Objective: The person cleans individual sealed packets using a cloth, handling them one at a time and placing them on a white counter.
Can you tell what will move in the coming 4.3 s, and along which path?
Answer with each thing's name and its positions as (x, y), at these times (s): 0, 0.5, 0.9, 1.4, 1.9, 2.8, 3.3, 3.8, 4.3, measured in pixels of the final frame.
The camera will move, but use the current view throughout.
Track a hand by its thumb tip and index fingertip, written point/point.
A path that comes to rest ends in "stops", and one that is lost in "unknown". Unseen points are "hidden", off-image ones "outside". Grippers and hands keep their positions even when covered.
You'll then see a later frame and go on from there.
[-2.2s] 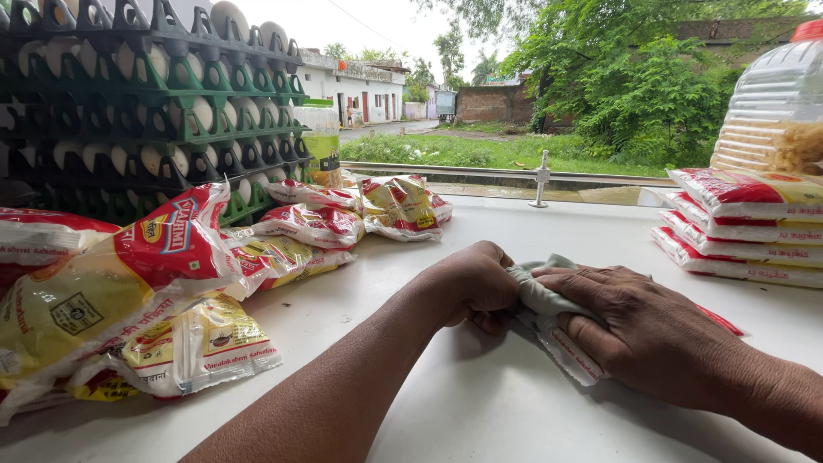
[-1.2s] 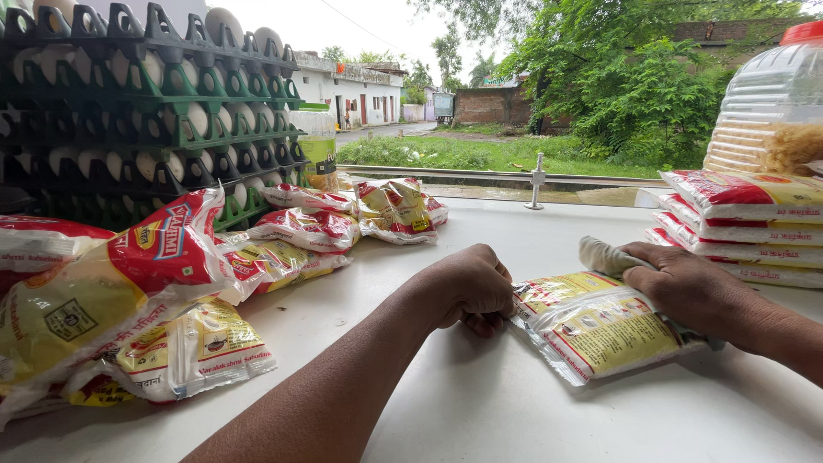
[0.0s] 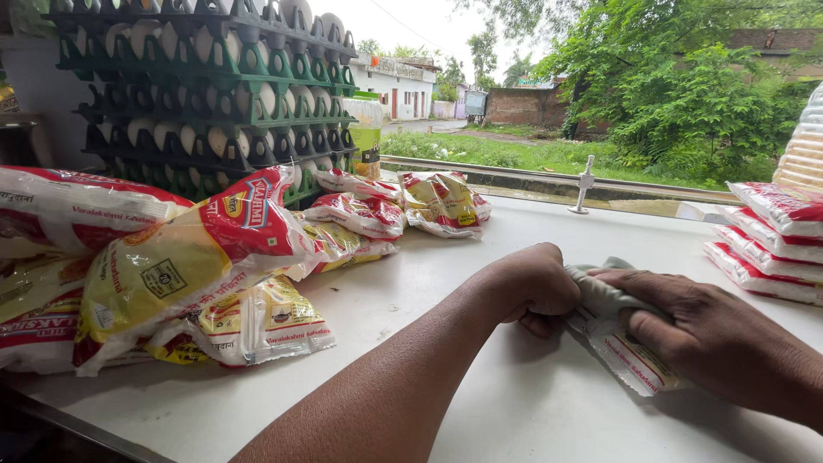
grey-green cloth: (599, 296) (630, 280) (654, 270) (596, 302) (663, 272) (602, 295) (679, 269) (623, 281) (600, 295)
red and yellow sealed packet: (639, 360) (641, 339) (655, 333) (628, 360) (653, 333) (630, 358) (665, 331) (645, 341) (629, 360)
right hand: (635, 321)/(599, 279) (668, 313)/(648, 283) (677, 294)/(660, 282) (631, 341)/(597, 291) (680, 296)/(662, 277) (641, 326)/(611, 282) (698, 291)/(683, 272) (652, 313)/(633, 273) (638, 331)/(602, 282)

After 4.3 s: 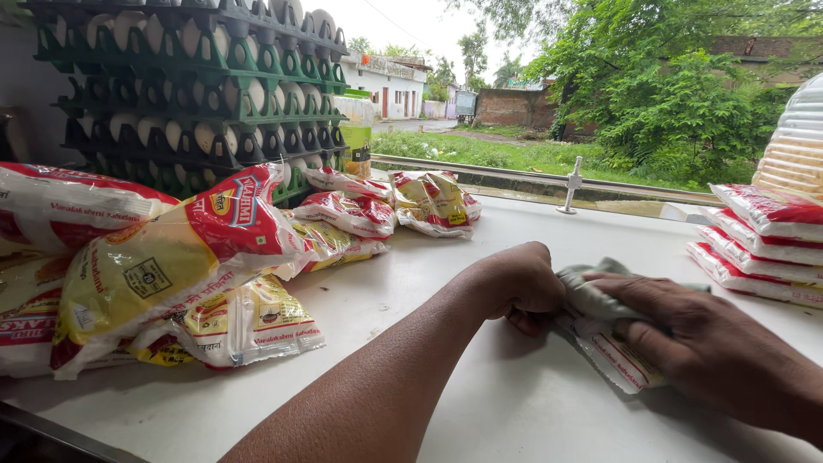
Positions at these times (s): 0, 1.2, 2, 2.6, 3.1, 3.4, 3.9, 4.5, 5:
grey-green cloth: (594, 296) (689, 270) (689, 276) (684, 276) (686, 274) (686, 275) (728, 270) (719, 274) (713, 273)
red and yellow sealed packet: (622, 360) (663, 329) (679, 337) (669, 333) (682, 333) (701, 335) (722, 324) (689, 323) (702, 319)
left hand: (546, 310)/(545, 309) (559, 317)/(556, 305) (602, 390)/(609, 349) (579, 344)/(599, 343) (652, 417)/(632, 327) (654, 399)/(644, 326) (657, 360)/(666, 359) (659, 384)/(634, 317) (661, 346)/(656, 315)
right hand: (632, 332)/(596, 283) (704, 287)/(698, 267) (703, 294)/(694, 289) (700, 293)/(698, 286) (704, 293)/(698, 288) (703, 292)/(698, 287) (745, 265)/(725, 270) (741, 273)/(724, 273) (722, 284)/(716, 281)

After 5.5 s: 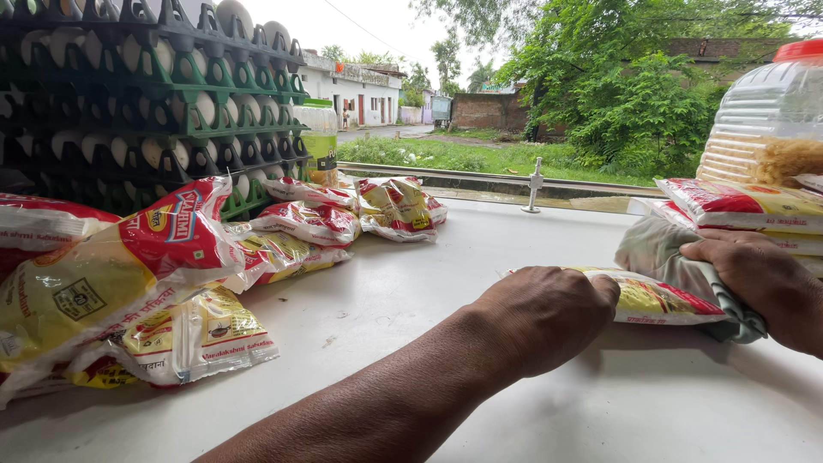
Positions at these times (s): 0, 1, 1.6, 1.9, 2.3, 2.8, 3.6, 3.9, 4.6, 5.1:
grey-green cloth: (674, 261) (676, 221) (603, 284) (599, 277) (593, 283) (593, 271) (604, 270) (637, 296) (619, 279) (615, 269)
red and yellow sealed packet: (638, 297) (615, 321) (611, 326) (623, 339) (615, 336) (605, 313) (610, 312) (603, 305) (604, 306) (612, 309)
left hand: (587, 314)/(581, 301) (519, 261)/(511, 249) (602, 330)/(570, 283) (606, 325)/(575, 279) (600, 301)/(538, 271) (613, 324)/(541, 274) (613, 322)/(541, 275) (613, 318)/(536, 273) (618, 320)/(538, 278) (603, 314)/(544, 268)
right hand: (691, 249)/(687, 268) (710, 193)/(676, 194) (601, 285)/(604, 287) (595, 288)/(573, 263) (595, 301)/(580, 265) (592, 274)/(575, 261) (595, 270)/(585, 262) (633, 305)/(627, 271) (609, 288)/(605, 273) (603, 270)/(593, 261)

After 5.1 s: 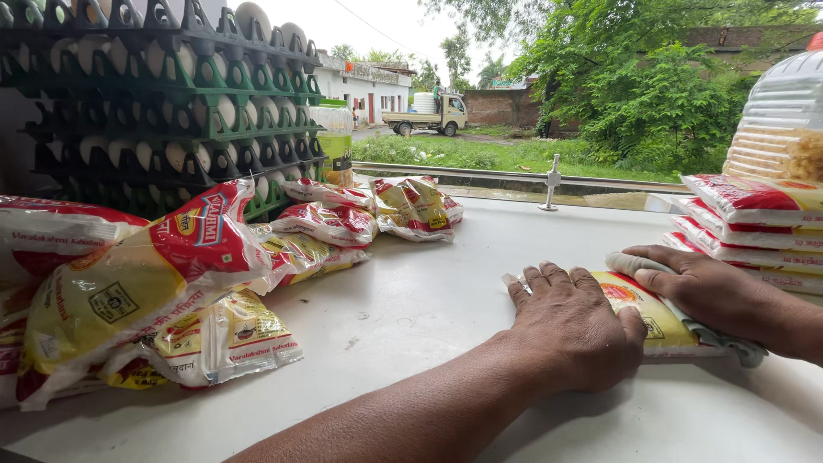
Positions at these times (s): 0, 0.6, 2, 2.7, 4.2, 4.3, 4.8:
grey-green cloth: (639, 270) (618, 284) (604, 284) (597, 280) (574, 266) (577, 267) (606, 263)
red and yellow sealed packet: (639, 311) (638, 332) (617, 328) (617, 329) (619, 333) (621, 331) (626, 312)
left hand: (630, 317)/(566, 269) (626, 312)/(570, 268) (637, 361)/(576, 275) (640, 365)/(579, 277) (652, 363)/(573, 273) stops
right hand: (627, 272)/(615, 262) (632, 298)/(603, 265) (624, 291)/(602, 262) (612, 289)/(576, 258) (589, 289)/(556, 262) (593, 277)/(570, 257) (624, 271)/(593, 259)

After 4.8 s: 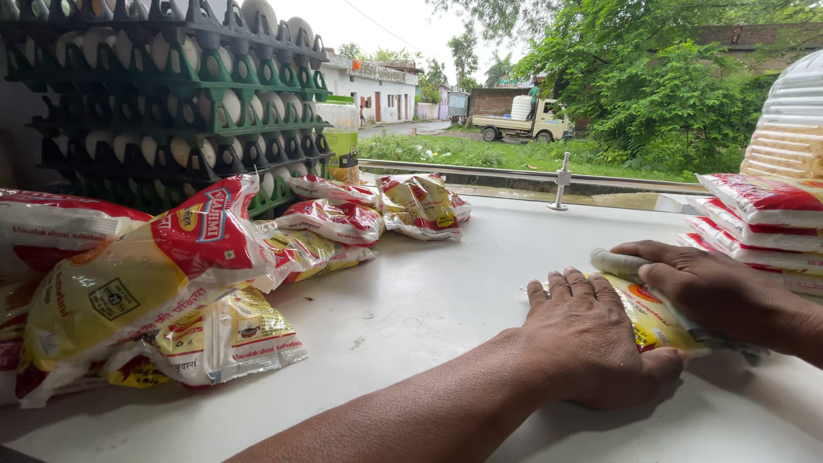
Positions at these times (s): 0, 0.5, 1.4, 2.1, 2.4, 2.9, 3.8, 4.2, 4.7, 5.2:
grey-green cloth: (622, 266) (660, 262) (661, 263) (653, 262) (589, 271) (654, 260) (588, 272) (631, 258) (600, 269) (597, 270)
red and yellow sealed packet: (646, 319) (658, 315) (660, 315) (658, 314) (639, 342) (654, 314) (639, 342) (653, 316) (643, 330) (639, 331)
right hand: (642, 275)/(608, 262) (655, 256)/(640, 257) (672, 270)/(645, 254) (661, 264)/(632, 256) (615, 291)/(583, 262) (660, 268)/(641, 256) (618, 284)/(581, 256) (634, 258)/(613, 251) (622, 280)/(582, 256) (620, 279)/(591, 264)

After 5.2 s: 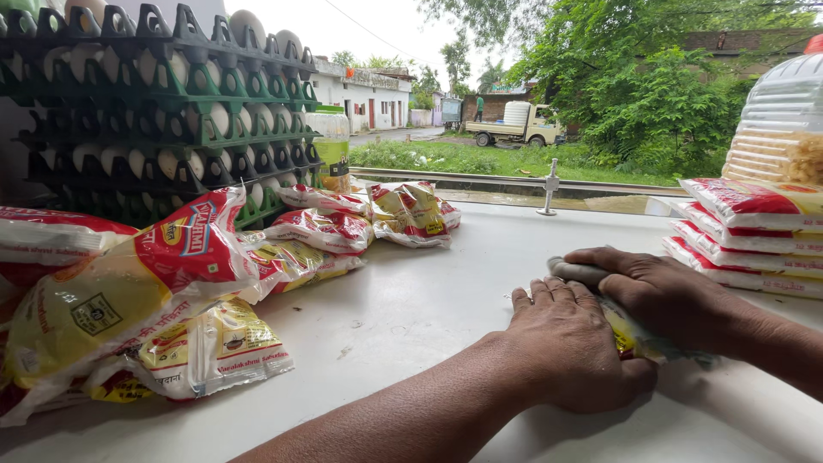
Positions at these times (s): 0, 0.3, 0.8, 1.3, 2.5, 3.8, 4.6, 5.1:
grey-green cloth: (581, 274) (584, 269) (574, 275) (620, 262) (587, 271) (566, 272) (574, 275) (600, 268)
red and yellow sealed packet: (621, 334) (624, 326) (626, 343) (637, 319) (623, 326) (625, 342) (626, 339) (626, 321)
right hand: (603, 282)/(575, 268) (601, 275)/(562, 257) (600, 286)/(562, 268) (626, 263)/(606, 257) (612, 287)/(571, 255) (586, 281)/(555, 260) (594, 283)/(556, 263) (620, 280)/(592, 263)

